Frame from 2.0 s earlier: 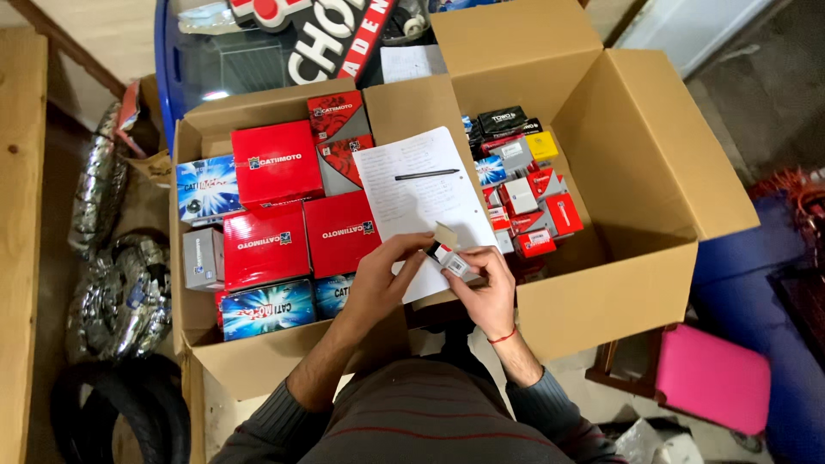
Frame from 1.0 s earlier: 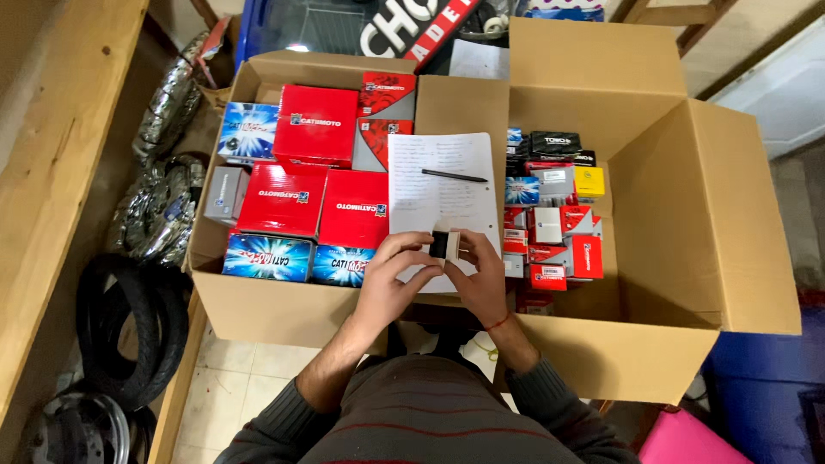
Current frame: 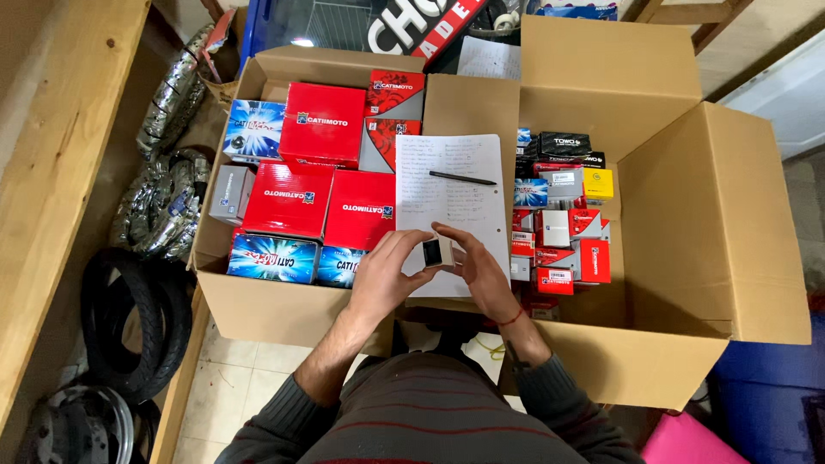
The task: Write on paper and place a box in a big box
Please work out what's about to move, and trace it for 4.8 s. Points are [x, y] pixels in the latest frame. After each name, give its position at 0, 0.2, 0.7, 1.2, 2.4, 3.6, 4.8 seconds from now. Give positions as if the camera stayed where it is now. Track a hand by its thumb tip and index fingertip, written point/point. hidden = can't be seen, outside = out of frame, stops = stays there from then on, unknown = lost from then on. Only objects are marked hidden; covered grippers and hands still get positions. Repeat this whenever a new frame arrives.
small red and grey carton with barcode label: [438, 251] [444, 252] [448, 253] [444, 257] [421, 249] [436, 239] [440, 253]
left hand: [428, 266]/[432, 234] [435, 269]/[437, 236] [445, 278]/[445, 233] [448, 272]/[447, 244] [427, 246]/[415, 225] [420, 245]/[417, 213] [424, 260]/[427, 242]
right hand: [480, 241]/[439, 227] [466, 246]/[436, 230] [465, 246]/[442, 231] [462, 242]/[433, 235] [425, 278]/[426, 234] [438, 251]/[436, 221] [491, 188]/[485, 170]

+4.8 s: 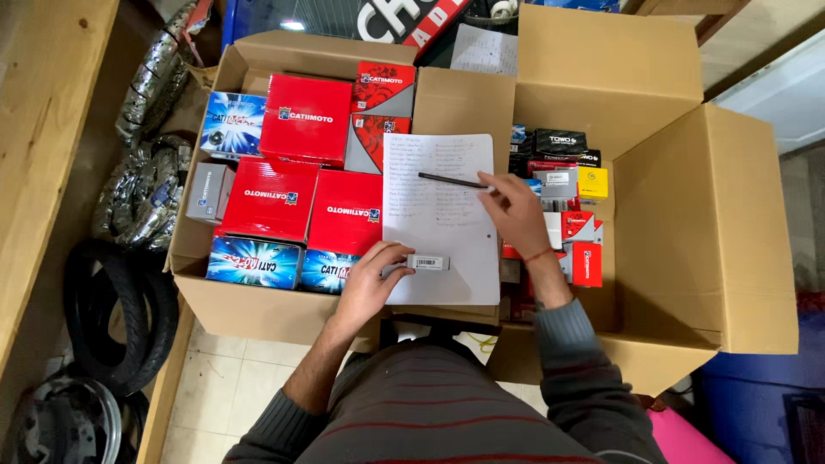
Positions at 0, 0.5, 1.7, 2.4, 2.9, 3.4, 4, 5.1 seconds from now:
black pen: [452, 180] [449, 182] [472, 150] [468, 142] [465, 164] [483, 168] [489, 169] [449, 155]
right hand: [482, 194]/[477, 175] [469, 189]/[463, 185] [456, 149]/[450, 151] [452, 146]/[449, 146] [451, 169]/[447, 169] [469, 172]/[465, 176] [472, 177]/[469, 178] [459, 162]/[487, 176]

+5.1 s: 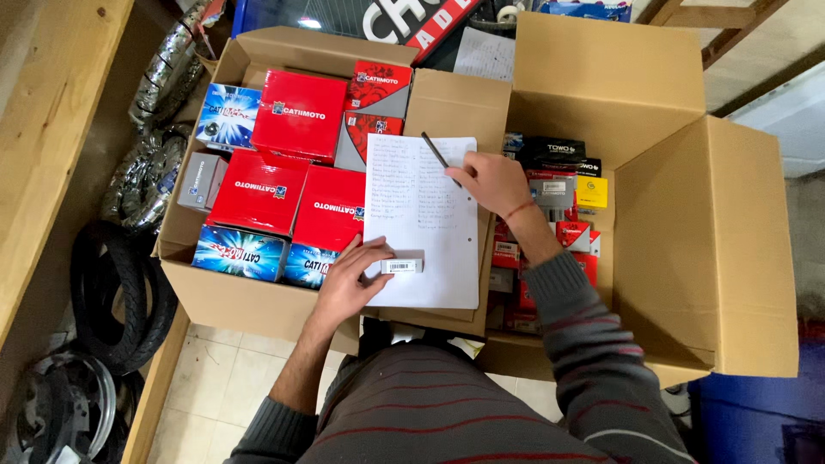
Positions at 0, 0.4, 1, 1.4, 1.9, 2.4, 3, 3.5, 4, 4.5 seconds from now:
small red and grey carton with barcode label: [402, 266] [404, 266] [400, 264] [439, 273] [524, 271] [543, 244] [546, 233] [526, 243] hidden hidden
left hand: [393, 277]/[392, 256] [393, 275]/[391, 257] [389, 272]/[387, 253] [423, 280]/[424, 259] [501, 277]/[498, 257] [498, 275]/[492, 255] [465, 284]/[452, 267] [458, 294]/[452, 275] [314, 397]/[314, 394] outside
right hand: [447, 166]/[475, 182] [482, 286]/[499, 283] [504, 356]/[512, 338] [509, 348]/[515, 340] [531, 296]/[528, 285] [544, 261]/[540, 240] [529, 244]/[528, 224] [521, 335]/[508, 329] [406, 375]/[399, 379] [330, 417]/[329, 412]

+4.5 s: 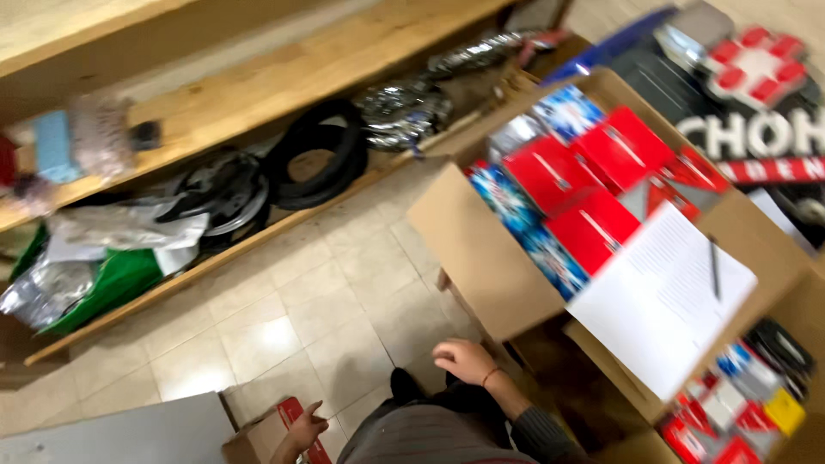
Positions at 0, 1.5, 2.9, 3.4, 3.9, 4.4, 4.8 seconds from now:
left hand: [335, 420]/[327, 394] [256, 256]/[261, 260] outside outside outside outside outside
right hand: [435, 360]/[431, 356] [338, 163]/[338, 169] outside outside outside outside outside

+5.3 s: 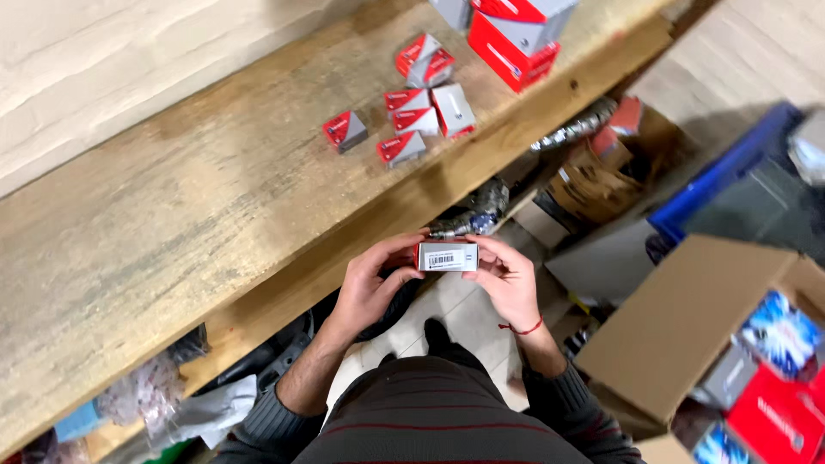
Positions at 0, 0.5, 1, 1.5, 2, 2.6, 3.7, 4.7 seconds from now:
small red and grey carton with barcode label: [449, 256] [466, 312] [523, 370] [598, 461] outside outside outside outside
left hand: [427, 272]/[423, 233] [444, 337]/[439, 300] [514, 402]/[518, 361] outside/[615, 456] outside outside outside outside
right hand: [461, 273]/[469, 233] [476, 345]/[492, 309] [540, 414]/[567, 390] outside outside outside outside outside

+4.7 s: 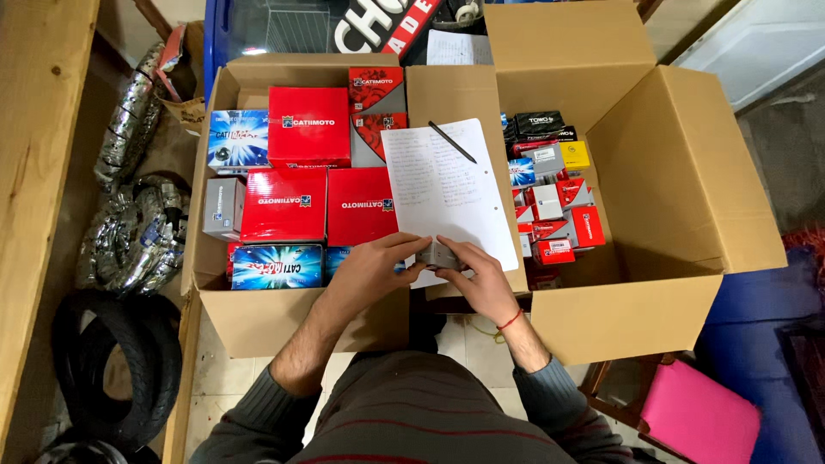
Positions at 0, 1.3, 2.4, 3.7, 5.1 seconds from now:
small red and grey carton with barcode label: [440, 255] [447, 230] [448, 226] [446, 232] [448, 224]
left hand: [419, 263]/[429, 243] [440, 244]/[443, 213] [440, 244]/[434, 224] [441, 248]/[430, 223] [443, 237]/[446, 224]
right hand: [437, 271]/[436, 236] [448, 246]/[456, 218] [448, 236]/[451, 216] [462, 229]/[458, 227] [466, 228]/[455, 220]

